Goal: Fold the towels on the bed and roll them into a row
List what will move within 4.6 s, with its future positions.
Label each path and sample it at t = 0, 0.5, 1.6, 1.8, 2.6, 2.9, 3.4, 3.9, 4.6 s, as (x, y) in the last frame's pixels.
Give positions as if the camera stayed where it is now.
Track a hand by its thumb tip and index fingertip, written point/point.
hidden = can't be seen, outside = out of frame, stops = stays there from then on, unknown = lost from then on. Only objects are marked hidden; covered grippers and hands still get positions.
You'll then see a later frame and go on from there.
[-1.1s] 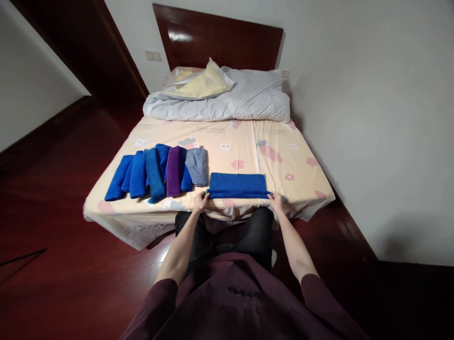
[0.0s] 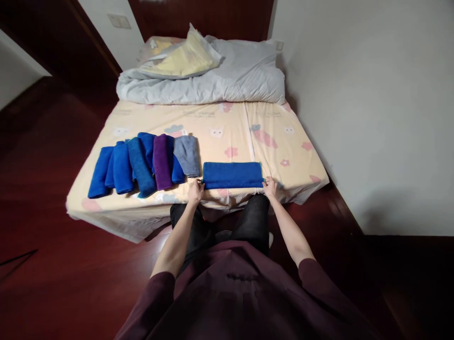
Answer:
left hand: (203, 184)/(201, 181) (208, 190)/(211, 180) (201, 190)/(206, 183) (200, 189)/(204, 183) (202, 186)/(201, 185) (203, 186)/(201, 186) (203, 186)/(201, 185) (202, 185)/(200, 181) (211, 190)/(215, 180)
right hand: (264, 183)/(265, 178) (255, 188)/(254, 181) (264, 187)/(258, 182) (263, 186)/(260, 182) (263, 182)/(263, 184) (262, 182)/(263, 183) (262, 182)/(263, 183) (262, 182)/(264, 181) (258, 188)/(255, 181)

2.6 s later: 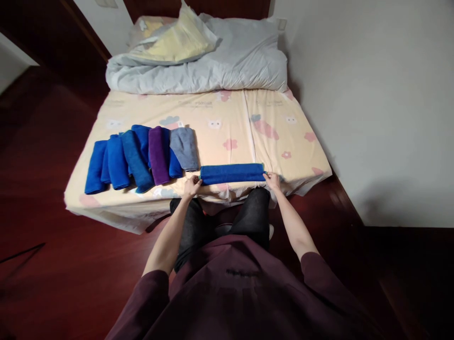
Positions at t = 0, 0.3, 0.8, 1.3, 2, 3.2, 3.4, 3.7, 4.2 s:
left hand: (201, 180)/(200, 179) (202, 181)/(200, 180) (202, 181)/(200, 179) (201, 179)/(199, 175) (211, 185)/(214, 174) (204, 179)/(202, 181) stops

